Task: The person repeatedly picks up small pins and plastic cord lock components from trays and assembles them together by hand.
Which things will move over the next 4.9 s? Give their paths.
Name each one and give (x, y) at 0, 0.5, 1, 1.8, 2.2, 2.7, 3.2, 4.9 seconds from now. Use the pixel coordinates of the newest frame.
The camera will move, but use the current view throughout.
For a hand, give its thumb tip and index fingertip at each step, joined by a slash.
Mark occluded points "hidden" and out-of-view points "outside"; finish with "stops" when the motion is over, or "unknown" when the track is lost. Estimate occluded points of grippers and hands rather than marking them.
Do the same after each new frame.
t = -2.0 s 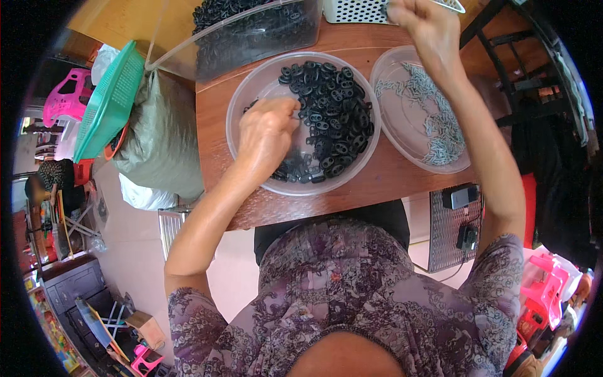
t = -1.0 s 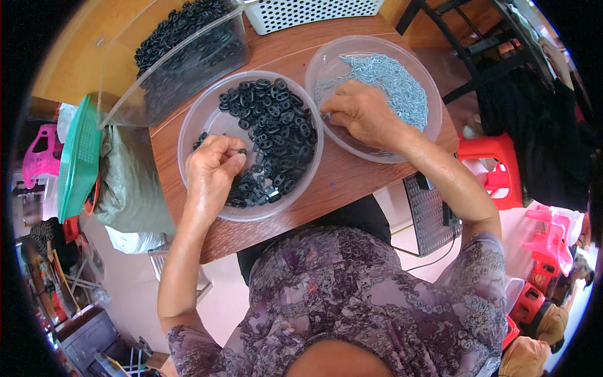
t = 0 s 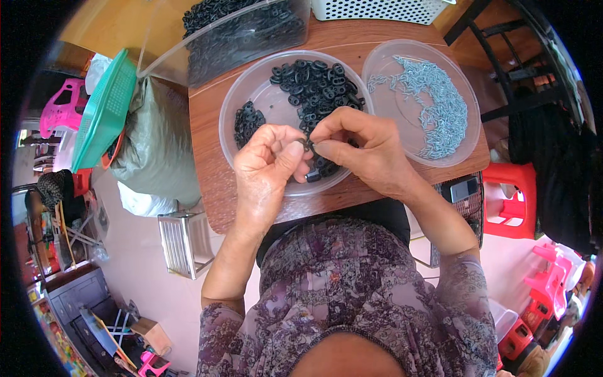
small black cord lock plunger: (306, 145) (304, 149) (306, 152) (295, 150) (263, 140) (270, 142) (274, 148) (281, 148)
black oval cord lock shell: hidden hidden hidden hidden hidden (284, 114) (287, 131) (284, 143)
left hand: (300, 143)/(301, 137) (302, 149)/(303, 143) (302, 156)/(300, 153) (293, 151)/(293, 152) (260, 139)/(264, 130) (262, 141)/(264, 134) (272, 145)/(269, 131) (273, 147)/(274, 132)

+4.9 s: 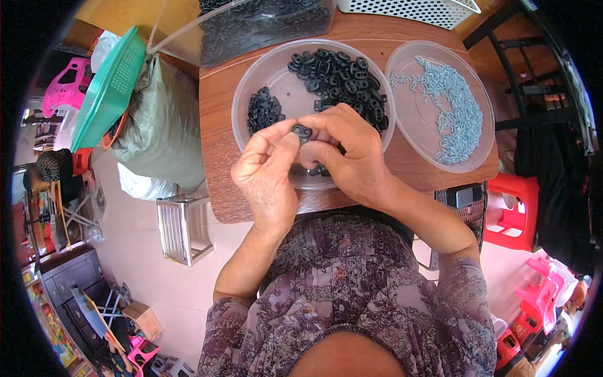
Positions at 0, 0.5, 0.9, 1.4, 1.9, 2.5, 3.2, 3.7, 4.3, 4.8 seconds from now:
black oval cord lock shell: (302, 132) (307, 131) (306, 135) (304, 140) (302, 138) (303, 140) (301, 145) (308, 136) hidden hidden
left hand: (291, 135)/(292, 120) (296, 134)/(298, 118) (297, 141)/(295, 119) (299, 145)/(299, 124) (299, 146)/(296, 124) (294, 143)/(291, 124) (289, 153)/(284, 136) (295, 146)/(298, 127) (301, 131)/(299, 119) (310, 149)/(312, 137)
right hand: (315, 149)/(309, 126) (316, 150)/(314, 127) (315, 151)/(313, 128) (320, 145)/(311, 129) (312, 152)/(310, 128) (309, 154)/(309, 131) (303, 151)/(305, 132) (315, 145)/(315, 132) (389, 15)/(388, 7) (411, 32)/(410, 29)

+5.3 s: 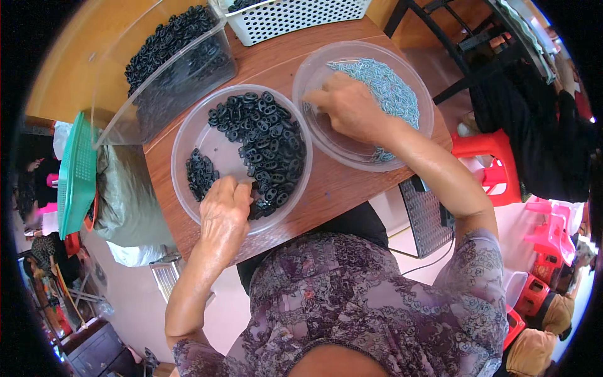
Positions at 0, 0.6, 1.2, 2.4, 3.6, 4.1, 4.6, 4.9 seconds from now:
small black cord lock plunger: hidden hidden (237, 193) (239, 202) (244, 200) (234, 194) (226, 193) (224, 193)
small metal spring pin: hidden hidden hidden (243, 197) (248, 197) (234, 192) (231, 190) (230, 189)
black oval cord lock shell: hidden hidden hidden hidden hidden hidden (229, 139) (216, 147)
left hand: (243, 201)/(247, 192) (224, 192)/(225, 193) (234, 191)/(235, 186) (238, 203)/(238, 193) (244, 201)/(245, 193) (236, 198)/(236, 192) (224, 194)/(225, 184) (221, 195)/(223, 185)
right hand: (326, 104)/(313, 99) (332, 121)/(327, 116) (333, 120)/(333, 118) (252, 199)/(241, 185) (253, 199)/(245, 185) (243, 192)/(234, 182) (242, 135)/(240, 130) (237, 137)/(237, 133)

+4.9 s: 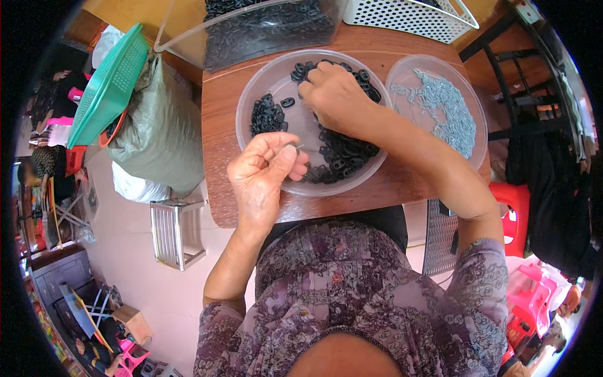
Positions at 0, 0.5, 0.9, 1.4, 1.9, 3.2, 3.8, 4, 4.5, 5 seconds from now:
black oval cord lock shell: (287, 102) (289, 106) (291, 110) (305, 132) (305, 134) (308, 142) (311, 137) (310, 139) (308, 139) (303, 137)
left hand: (292, 147)/(294, 138) (285, 147)/(288, 139) (280, 145)/(284, 136) (291, 146)/(292, 133) (293, 146)/(291, 131) (293, 148)/(296, 139) (295, 149)/(296, 137) (295, 150)/(295, 136) (298, 148)/(295, 133) (297, 141)/(293, 125)
right hand: (314, 101)/(314, 97) (293, 106)/(292, 100) (298, 110)/(297, 108) (314, 129)/(307, 124) (312, 128)/(305, 128) (316, 138)/(311, 133) (318, 134)/(309, 129) (317, 137)/(308, 131) (316, 138)/(306, 130) (312, 134)/(308, 135)

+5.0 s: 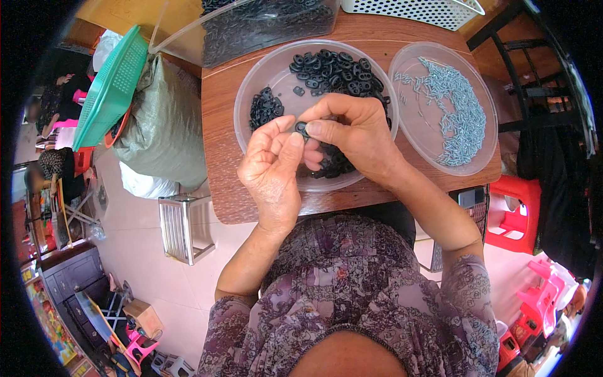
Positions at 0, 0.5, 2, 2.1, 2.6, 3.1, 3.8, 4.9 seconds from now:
left hand: (297, 134)/(293, 118) (293, 123)/(292, 109) (301, 145)/(292, 125) (300, 146)/(292, 125) (302, 148)/(293, 122) (301, 145)/(289, 119) (302, 146)/(291, 120) (301, 141)/(295, 117)
right hand: (312, 126)/(308, 127) (312, 140)/(314, 120) (314, 154)/(315, 131) (313, 155)/(315, 132) (320, 139)/(317, 128) (317, 141)/(316, 128) (317, 151)/(317, 131) (314, 153)/(315, 130)

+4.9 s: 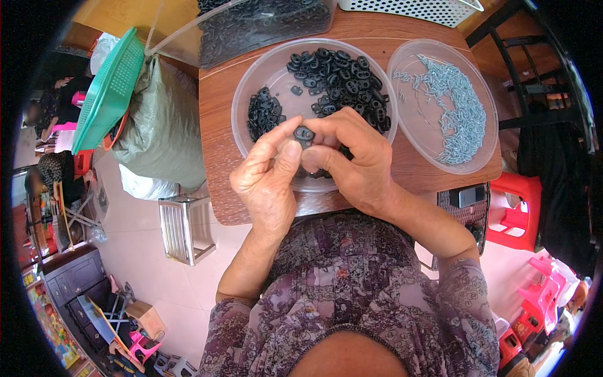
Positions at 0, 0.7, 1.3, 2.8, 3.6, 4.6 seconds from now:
small black cord lock plunger: (301, 140) (301, 148) (304, 146) (281, 139) hidden hidden
left hand: (298, 142)/(292, 118) (297, 148)/(295, 129) (301, 149)/(294, 128) (276, 136)/(277, 123) (286, 120)/(289, 116) (299, 109)/(302, 125)
right hand: (311, 153)/(312, 131) (320, 138)/(310, 130) (317, 135)/(313, 131) (313, 127)/(309, 120) (326, 104)/(319, 105) (320, 117)/(318, 114)

